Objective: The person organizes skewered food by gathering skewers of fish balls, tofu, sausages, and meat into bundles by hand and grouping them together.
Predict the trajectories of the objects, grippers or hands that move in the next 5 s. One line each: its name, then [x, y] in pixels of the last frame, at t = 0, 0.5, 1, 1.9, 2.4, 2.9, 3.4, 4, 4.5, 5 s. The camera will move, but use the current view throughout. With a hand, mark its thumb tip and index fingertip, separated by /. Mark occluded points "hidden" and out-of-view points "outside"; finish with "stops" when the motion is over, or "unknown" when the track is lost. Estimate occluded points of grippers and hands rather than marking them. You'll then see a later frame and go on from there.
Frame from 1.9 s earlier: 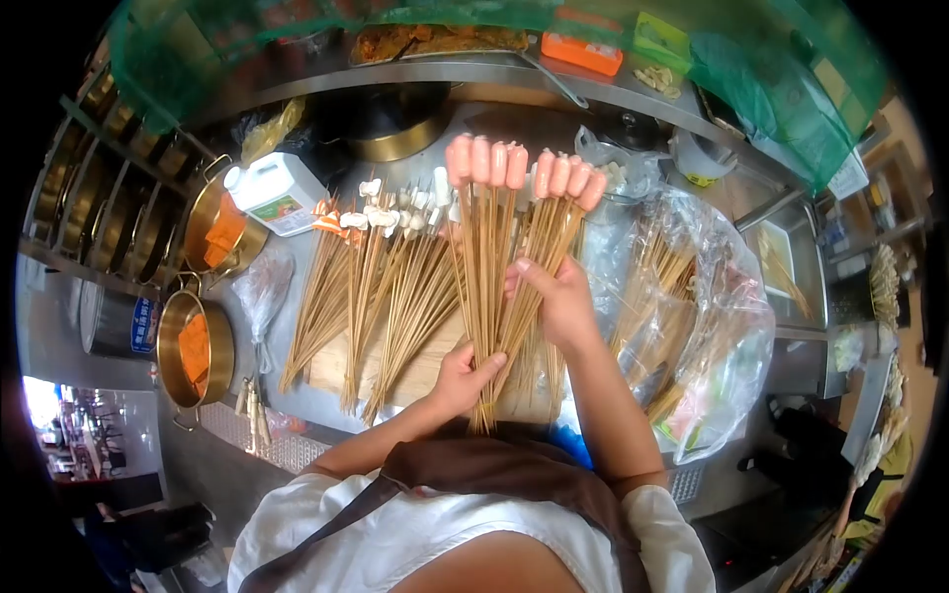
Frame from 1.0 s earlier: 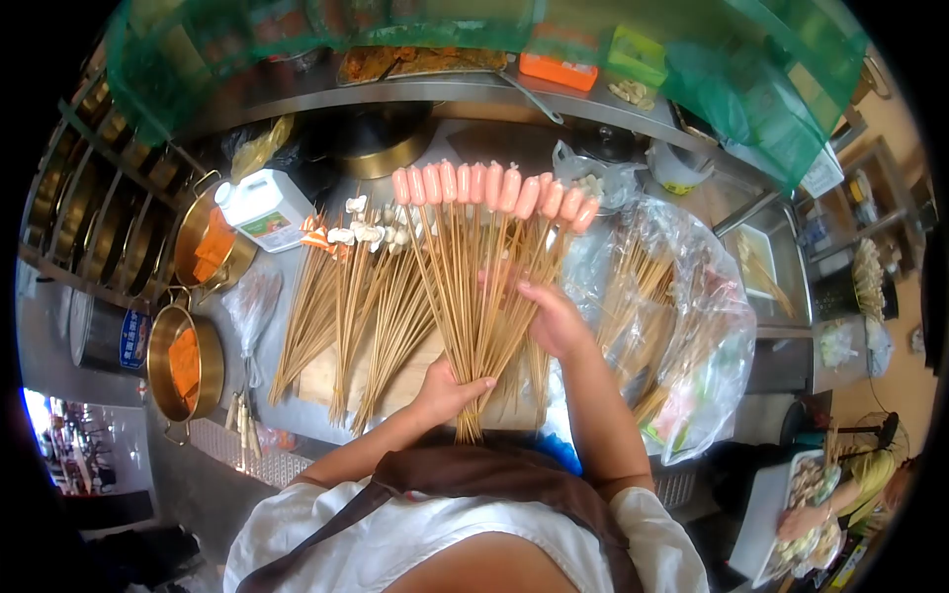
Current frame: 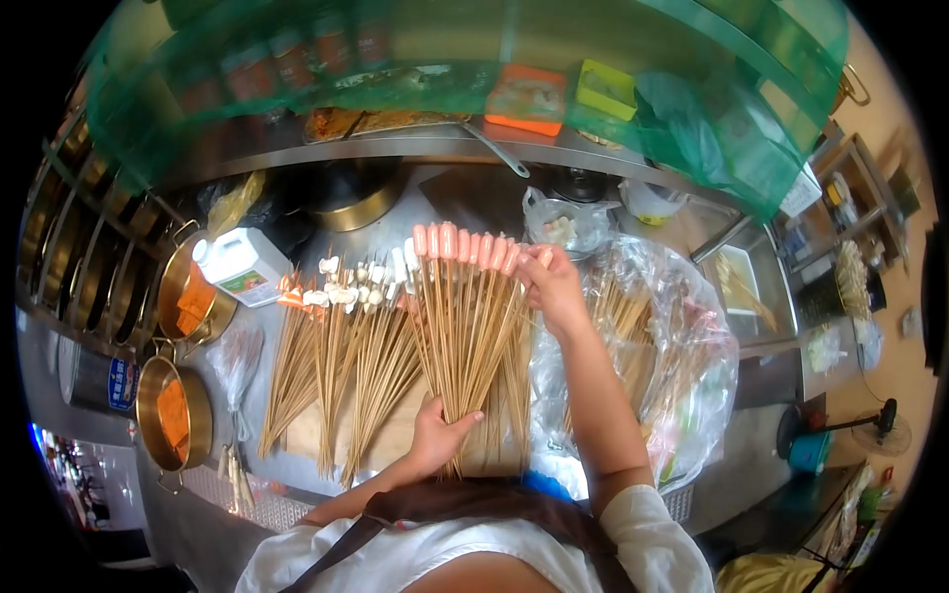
bundle of pink sausage and white tofu skewers: [466, 323] [481, 317] [478, 325] [469, 321] [470, 328] [451, 325] [454, 328] [435, 338] stops
left hand: [478, 415]/[470, 405] [486, 402]/[481, 398] [479, 398]/[476, 392] [474, 408]/[475, 392] [484, 417]/[478, 399] [468, 422]/[462, 404] [471, 438]/[474, 415] [430, 435]/[446, 404] [421, 437]/[449, 407] [431, 442]/[457, 412]
right hand: [526, 254]/[527, 252] [508, 246]/[515, 263] [565, 194]/[574, 207] [542, 290]/[537, 297] [515, 299]/[518, 305] [533, 292]/[542, 285] [456, 358]/[448, 353] [462, 373]/[458, 371] [463, 374]/[456, 370] [484, 370]/[501, 343]

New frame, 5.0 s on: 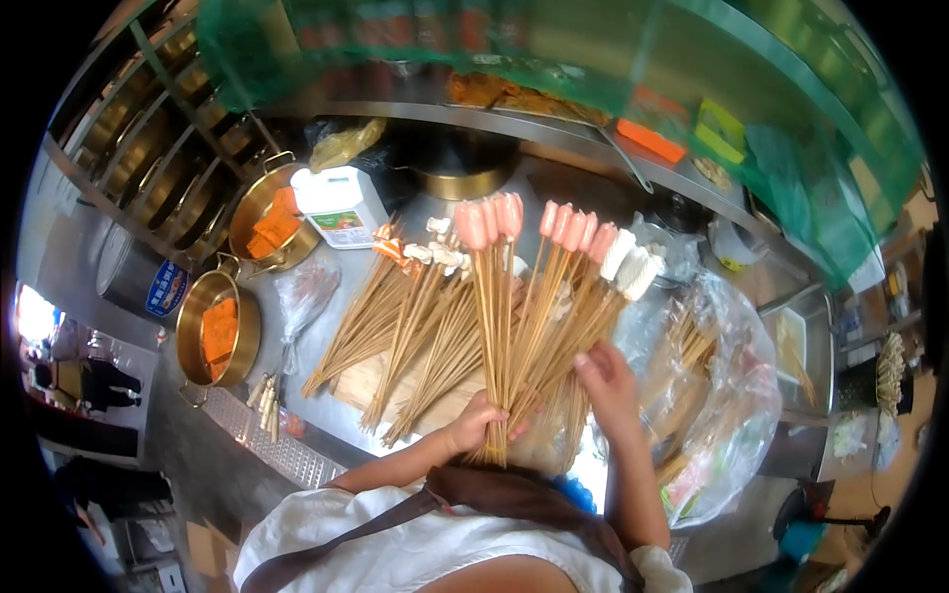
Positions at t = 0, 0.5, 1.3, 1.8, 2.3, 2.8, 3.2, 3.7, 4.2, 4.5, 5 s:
bundle of pink sausage and white tofu skewers: [531, 319] [533, 320] [535, 321] [519, 321] [523, 318] [519, 318] [516, 318] [516, 319] [514, 311] stops
left hand: [506, 417]/[537, 395] [504, 416]/[528, 387] [524, 410]/[526, 392] [507, 387]/[518, 395] [512, 389]/[520, 407] [510, 393]/[522, 401] [512, 394]/[516, 388] [511, 403]/[509, 388] [509, 405]/[500, 379] [502, 395]/[508, 386] [494, 356]/[519, 402]
right hand: [577, 359]/[593, 340] [566, 339]/[576, 319] [555, 338]/[563, 333] [582, 347]/[599, 321] [558, 317]/[572, 317] [584, 312]/[585, 312] [559, 319]/[567, 331] [581, 330]/[583, 327] [630, 288]/[625, 281] [636, 310]/[634, 288] [531, 354]/[553, 311]

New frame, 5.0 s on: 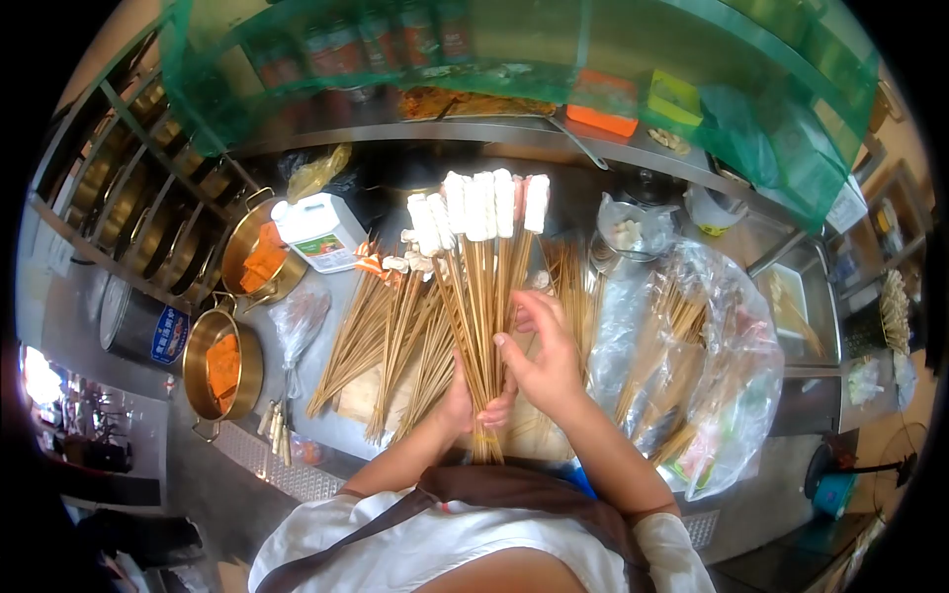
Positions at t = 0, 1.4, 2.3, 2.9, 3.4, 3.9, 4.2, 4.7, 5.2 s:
bundle of pink sausage and white tofu skewers: [479, 304] [493, 306] [514, 295] [507, 298] [484, 302] [456, 334] [438, 332] [446, 318] [451, 328]
left hand: [471, 348]/[501, 389] [456, 358]/[513, 387] [494, 378]/[499, 368] [505, 413]/[506, 392] [496, 344]/[505, 333] [477, 385]/[483, 374] [464, 383]/[467, 377] [473, 376]/[462, 350] [423, 413]/[405, 370]
right hand: [503, 339]/[517, 294] [593, 305]/[582, 319] [539, 325]/[539, 298] [538, 321]/[533, 304] [521, 393]/[521, 380] [488, 456]/[481, 443] [479, 450]/[473, 440] [489, 444]/[486, 434] [531, 412]/[529, 406]

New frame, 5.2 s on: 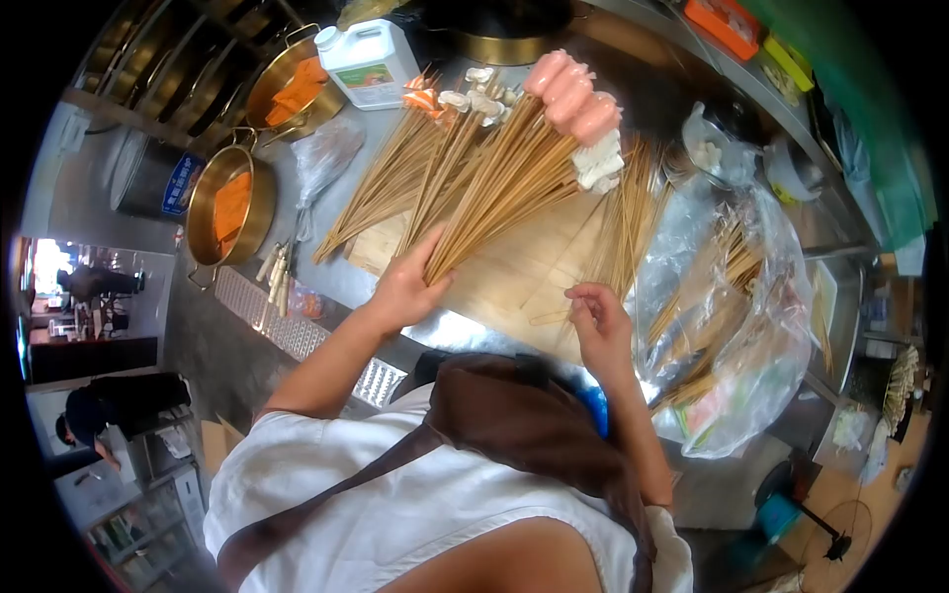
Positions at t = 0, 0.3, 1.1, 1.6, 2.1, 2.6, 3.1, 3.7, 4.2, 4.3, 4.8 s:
bundle of pink sausage and white tofu skewers: [509, 181] [417, 139] [499, 241] [523, 264] [564, 259] [554, 249] stops
bunch of bare bamboo skewers: [633, 222] [633, 222] [638, 212] [667, 236] [666, 239] [660, 269] stops
bundle of red meat skewers: hidden hidden hidden hidden hidden [750, 363] [750, 380] [732, 420] [684, 444] [686, 432] [717, 317]
left hand: [451, 274]/[442, 219] [411, 231]/[402, 198] [454, 329]/[463, 297] [462, 329]/[477, 290] [510, 297]/[530, 268] [536, 298]/[561, 251] [641, 369]/[669, 347] [635, 390]/[655, 372] [659, 488]/[691, 450] [656, 483]/[689, 442] [707, 314]/[724, 343]
right hand: [576, 302]/[574, 295] [576, 302]/[573, 295] [570, 244]/[602, 212] [657, 281]/[682, 264] [654, 278]/[683, 264] [701, 382]/[712, 383] [729, 394]/[728, 394] [679, 453]/[677, 453] [563, 493]/[588, 491] [565, 478]/[599, 475] [554, 387]/[621, 367]

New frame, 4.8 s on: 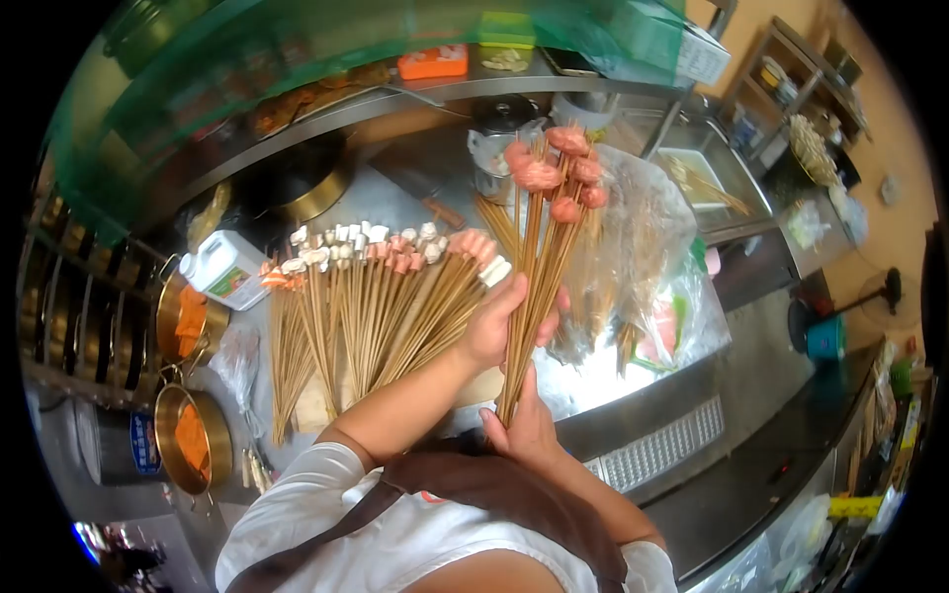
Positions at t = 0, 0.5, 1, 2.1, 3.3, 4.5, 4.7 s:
bundle of red meat skewers: [540, 267] [523, 263] [548, 255] [382, 323] stops
large clear plastic bag: [626, 245] [626, 245] [626, 245] [644, 222] [674, 221] [664, 230] [649, 234]
bundle of brown sliced meat skewers: [577, 261] [577, 261] [577, 261] [577, 261] [577, 261] [581, 233] [599, 230]
bundle of skewers with dark food pieces: [630, 311] [630, 311] [630, 311] [630, 311] [656, 250] [644, 284] [644, 284]
left hand: [517, 272]/[559, 278] [532, 273]/[532, 251] [556, 341]/[540, 284] [582, 318]/[585, 246] [649, 154]/[635, 152] [636, 147]/[623, 146] [631, 147]/[618, 146]
right hand: [485, 414]/[524, 362] [574, 237]/[601, 203] [625, 124]/[603, 95] [713, 193]/[738, 185] [652, 273]/[657, 272] [565, 286]/[578, 281] [592, 261]/[592, 266]

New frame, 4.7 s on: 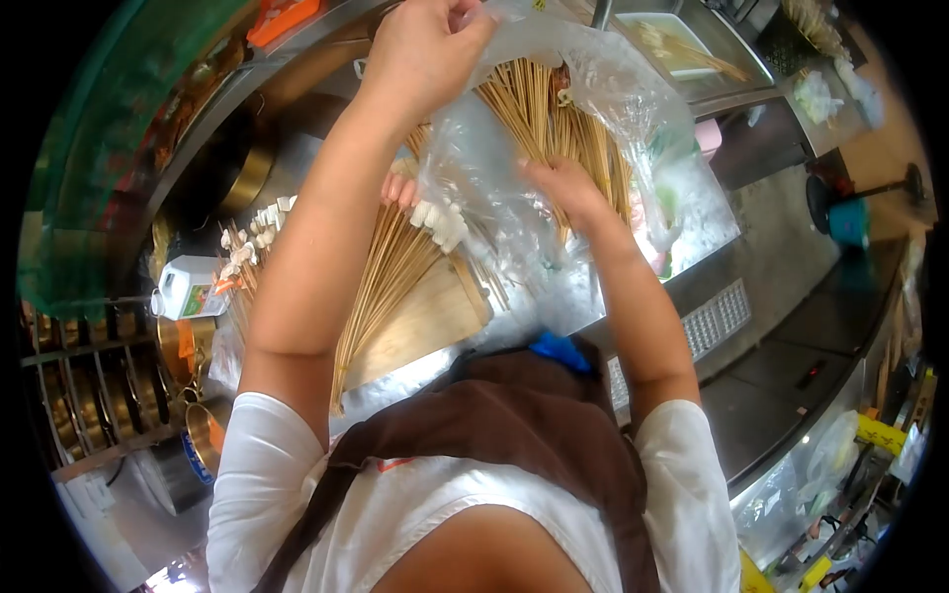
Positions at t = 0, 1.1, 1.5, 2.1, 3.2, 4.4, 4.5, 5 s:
large clear plastic bag: [556, 133] [553, 145] [538, 125] stops
bundle of brown sliced meat skewers: [531, 126] [563, 324] [326, 305] [211, 342] [229, 305] [221, 272] [222, 273] [214, 269]
left hand: [488, 17]/[475, 23] [423, 142]/[407, 101] [366, 306]/[416, 239] [374, 288]/[364, 238] [361, 262]/[353, 238] [329, 251]/[330, 238] stops
right hand: [522, 171]/[530, 174] [623, 437]/[635, 412] [515, 382]/[524, 361] outside [326, 156]/[340, 131] [316, 154]/[316, 144] [321, 152]/[322, 142] [314, 148]/[313, 139]

